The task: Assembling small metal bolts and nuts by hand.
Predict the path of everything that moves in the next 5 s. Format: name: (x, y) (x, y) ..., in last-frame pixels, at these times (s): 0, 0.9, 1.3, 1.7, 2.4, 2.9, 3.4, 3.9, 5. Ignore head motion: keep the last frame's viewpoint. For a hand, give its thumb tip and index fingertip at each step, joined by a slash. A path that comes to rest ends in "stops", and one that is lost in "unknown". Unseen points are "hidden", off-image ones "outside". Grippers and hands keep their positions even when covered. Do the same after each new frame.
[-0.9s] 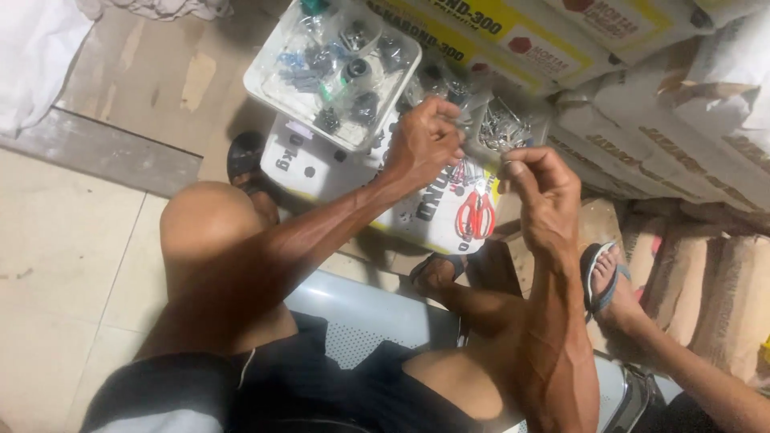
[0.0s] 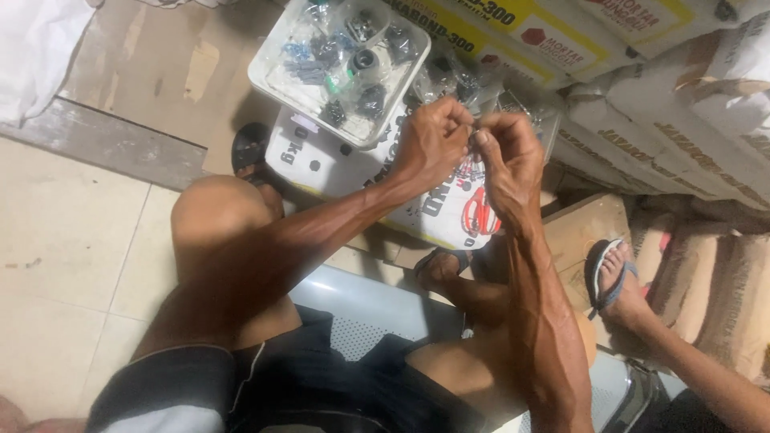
small dark nut: hidden hidden hidden (482, 154) (479, 146) (487, 143) (486, 133) (480, 124) hidden
left hand: (465, 127)/(472, 125) (406, 183)/(406, 175) (405, 172)/(407, 172) (405, 170)/(403, 173) (454, 128)/(458, 126) (466, 123)/(473, 122) (467, 114)/(469, 109) (473, 125)/(481, 125) (416, 171)/(416, 176)
right hand: (481, 130)/(478, 124) (459, 171)/(459, 168) (460, 180)/(457, 171) (486, 163)/(485, 156) (486, 152)/(482, 139) (494, 146)/(489, 141) (494, 140)/(490, 137) (487, 125)/(482, 116) (466, 195)/(465, 184)

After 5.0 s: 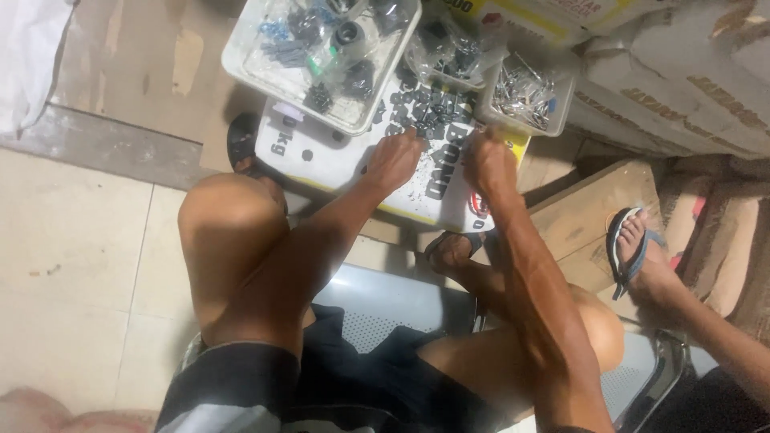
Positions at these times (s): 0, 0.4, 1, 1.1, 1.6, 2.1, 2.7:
small dark nut: hidden hidden (480, 153) (481, 143) (464, 124) hidden hidden
left hand: (413, 147)/(414, 153) (429, 140)/(433, 141) (454, 122)/(454, 113) (460, 120)/(459, 112) (454, 122)/(463, 118) (417, 123)/(431, 137) (389, 178)/(386, 184)
right hand: (471, 168)/(469, 156) (459, 166)/(458, 148) (489, 156)/(486, 141) (487, 151)/(482, 137) (469, 127)/(465, 116) (435, 130)/(437, 126) (469, 162)/(463, 153)

